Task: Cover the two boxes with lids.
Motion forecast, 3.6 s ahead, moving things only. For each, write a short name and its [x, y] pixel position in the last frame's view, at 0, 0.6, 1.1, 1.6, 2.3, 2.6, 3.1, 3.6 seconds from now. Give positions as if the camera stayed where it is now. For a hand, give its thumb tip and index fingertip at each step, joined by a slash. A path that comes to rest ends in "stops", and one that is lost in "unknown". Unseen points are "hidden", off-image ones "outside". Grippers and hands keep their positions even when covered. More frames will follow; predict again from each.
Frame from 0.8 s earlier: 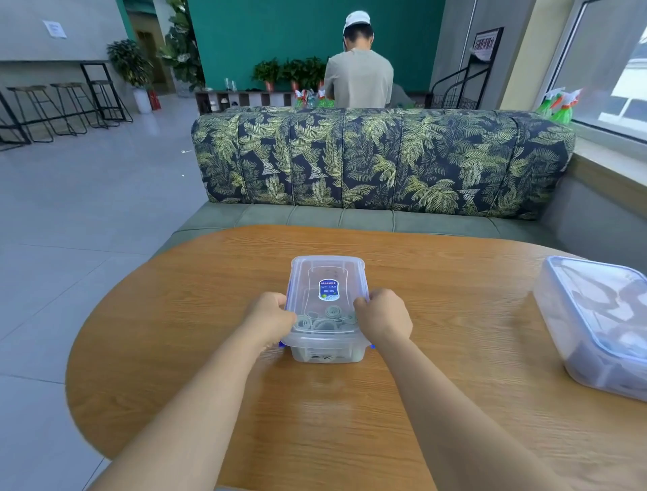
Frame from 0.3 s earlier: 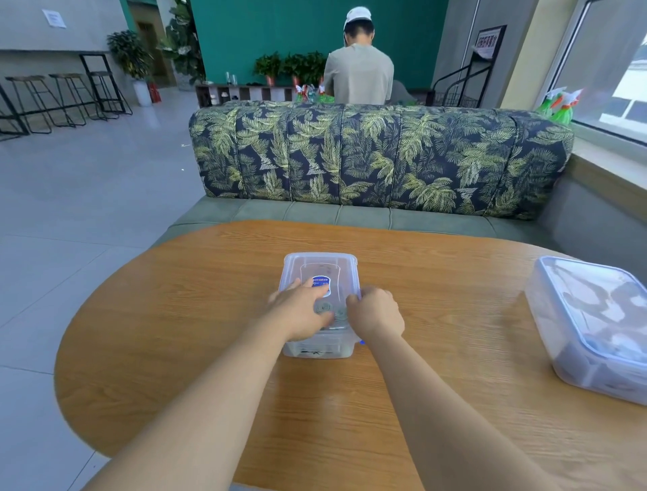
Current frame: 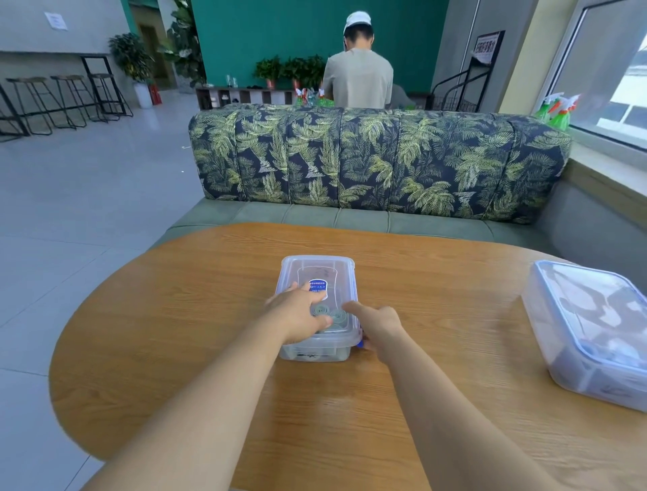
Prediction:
clear plastic lid with blue label: [317, 295] [318, 293] [316, 295] [316, 294] [357, 297] [405, 300] [453, 302] [451, 296]
small clear box with blue latches: [317, 325] [317, 325] [315, 324] [315, 324] [356, 327] [403, 329] [448, 330] [446, 325]
large clear box with blue-rimmed lid: [591, 331] [591, 331] [591, 331] [591, 331] [591, 331] [591, 331] [583, 331] [540, 320]
left hand: [331, 316]/[326, 286] [333, 315]/[327, 285] [293, 303]/[279, 308] [287, 301]/[281, 305] [328, 302]/[323, 309] [372, 303]/[368, 313] [419, 301]/[412, 310] [418, 300]/[413, 308]
right hand: [341, 306]/[350, 320] [356, 305]/[357, 306] [359, 306]/[355, 307] [358, 306]/[356, 308] [404, 311]/[398, 312] [456, 318]/[447, 318] [604, 298]/outside [567, 304]/[609, 321]

